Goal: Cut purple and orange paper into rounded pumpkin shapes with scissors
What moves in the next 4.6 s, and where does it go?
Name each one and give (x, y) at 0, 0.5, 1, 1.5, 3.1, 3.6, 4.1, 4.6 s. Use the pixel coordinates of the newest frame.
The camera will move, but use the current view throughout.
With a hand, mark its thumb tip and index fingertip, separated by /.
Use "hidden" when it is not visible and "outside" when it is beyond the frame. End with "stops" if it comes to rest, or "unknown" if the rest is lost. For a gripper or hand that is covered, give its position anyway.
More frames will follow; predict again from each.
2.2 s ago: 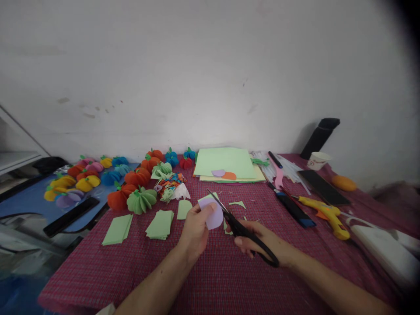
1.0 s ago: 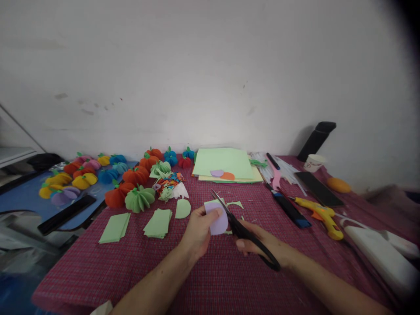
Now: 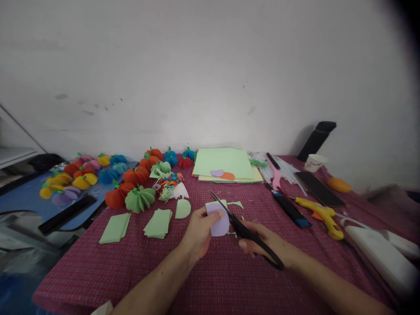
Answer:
black-handled scissors: (241, 229) (248, 230) (251, 231) (251, 231) hidden (258, 231) (259, 229) (259, 227)
rounded purple paper template: (218, 219) (221, 224) (224, 226) (224, 226) (226, 234) (228, 238) stops
rounded green paper cutout: (222, 202) (226, 208) (229, 211) (229, 211) hidden hidden hidden hidden
left hand: (224, 211)/(224, 212) (229, 217)/(227, 219) (231, 220)/(230, 222) (231, 220)/(229, 223) (237, 230)/(234, 232) (238, 234)/(235, 236) (238, 236)/(237, 235) (239, 237)/(235, 237)
right hand: (240, 243)/(232, 236) (252, 248)/(242, 238) (258, 249)/(246, 240) (257, 250)/(251, 246) unknown

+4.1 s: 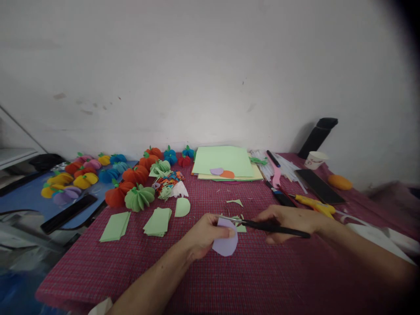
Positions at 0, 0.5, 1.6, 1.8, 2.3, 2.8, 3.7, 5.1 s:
black-handled scissors: (258, 227) (258, 225) (238, 206) (262, 210) stops
rounded purple paper template: (226, 237) (226, 238) (213, 207) (213, 206) (221, 201) (221, 203) (224, 204) (227, 201)
left hand: (237, 234)/(235, 233) (237, 236)/(233, 235) (215, 203)/(215, 202) (215, 203)/(217, 203) (216, 204)/(211, 198) (218, 204)/(218, 198) (218, 204)/(220, 206) (198, 197)/(195, 191)

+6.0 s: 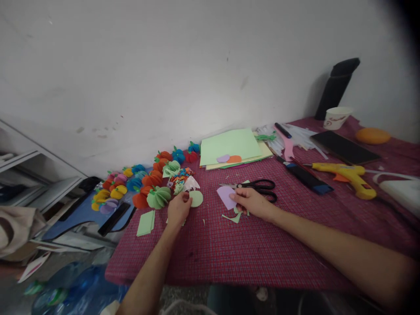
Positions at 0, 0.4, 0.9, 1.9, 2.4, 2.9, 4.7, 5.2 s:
rounded purple paper template: (227, 196) (224, 215) (226, 203) (229, 196) (232, 183) (225, 189) (219, 158) (217, 159)
folded green paper rectangle: (176, 214) (176, 214) (176, 214) (182, 208) (219, 177) (227, 195) (169, 176) (169, 176)
left hand: (191, 199)/(189, 196) (176, 194)/(173, 191) (179, 213)/(171, 210) (173, 204)/(172, 204) (217, 180)/(218, 178) (222, 187)/(225, 188) (175, 178)/(178, 179) (175, 178)/(179, 179)
right hand: (230, 197)/(234, 205) (231, 213)/(233, 219) (232, 199)/(235, 206) (232, 195)/(235, 201) (236, 181)/(236, 183) (235, 184)/(233, 188) (225, 149)/(226, 149) unknown

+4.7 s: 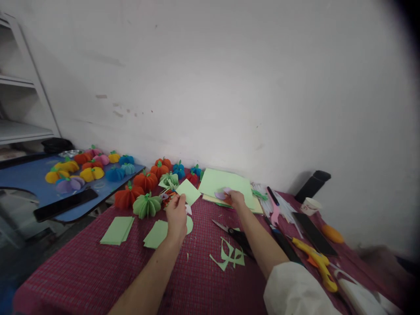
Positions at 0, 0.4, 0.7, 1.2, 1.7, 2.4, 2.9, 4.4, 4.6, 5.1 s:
rounded purple paper template: (222, 193) (221, 194) (220, 194) (219, 195) (219, 194) (218, 193) (202, 212) stops
folded green paper rectangle: (188, 192) (189, 193) (189, 193) (190, 193) (183, 189) (182, 189) (195, 196) (218, 207) stops
rounded orange paper template: (230, 201) (230, 201) (230, 201) (230, 201) (230, 201) (230, 201) hidden (219, 216) stops
small purple paper template: hidden hidden hidden hidden hidden (216, 194) (201, 214) stops
left hand: (186, 195)/(186, 197) (187, 195)/(187, 197) (187, 195)/(188, 197) (188, 195)/(189, 197) (181, 193)/(181, 196) (180, 193)/(180, 195) (194, 198)/(193, 200) (216, 215)/(219, 221) stops

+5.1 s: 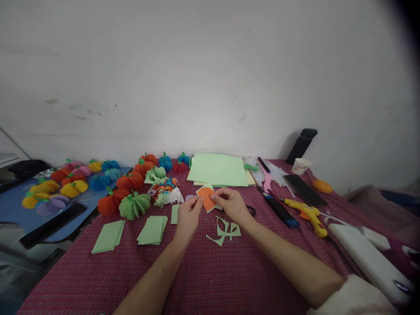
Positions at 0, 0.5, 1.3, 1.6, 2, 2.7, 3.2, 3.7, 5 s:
folded green paper rectangle: (205, 189) (206, 189) (207, 189) (207, 190) (207, 191) (206, 195) (205, 207) (197, 194) (201, 192)
rounded orange paper template: (207, 199) (208, 199) (207, 201) (207, 201) (208, 203) (209, 206) (211, 215) (199, 201) (202, 198)
left hand: (204, 199)/(206, 206) (204, 200)/(206, 207) (203, 199)/(202, 209) (203, 199)/(205, 206) (209, 202)/(211, 200) (210, 206)/(212, 203) (215, 217)/(213, 219) (205, 201)/(206, 199) (203, 199)/(206, 196)
right hand: (211, 196)/(212, 198) (212, 196)/(212, 199) (211, 197)/(213, 196) (211, 198)/(212, 200) (211, 200)/(213, 204) (211, 202)/(212, 206) (213, 211)/(213, 215) (211, 204)/(212, 209) (211, 200)/(214, 207)

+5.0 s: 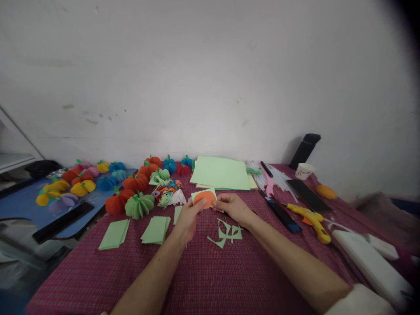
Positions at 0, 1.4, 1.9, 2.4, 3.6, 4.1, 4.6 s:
black-handled scissors: hidden (236, 215) (227, 214) (216, 212) (219, 188) stops
folded green paper rectangle: (203, 193) (193, 194) (187, 192) (185, 191) (202, 193) (202, 193) (211, 200)
rounded orange paper template: (205, 199) (194, 199) (188, 196) (186, 195) (201, 201) (201, 201) (208, 210)
left hand: (206, 201)/(208, 198) (199, 199)/(198, 196) (194, 195)/(191, 193) (191, 194)/(190, 193) (196, 194)/(202, 194) (196, 194)/(201, 195) (204, 198)/(208, 203)
right hand: (213, 202)/(215, 209) (251, 225)/(239, 210) unknown

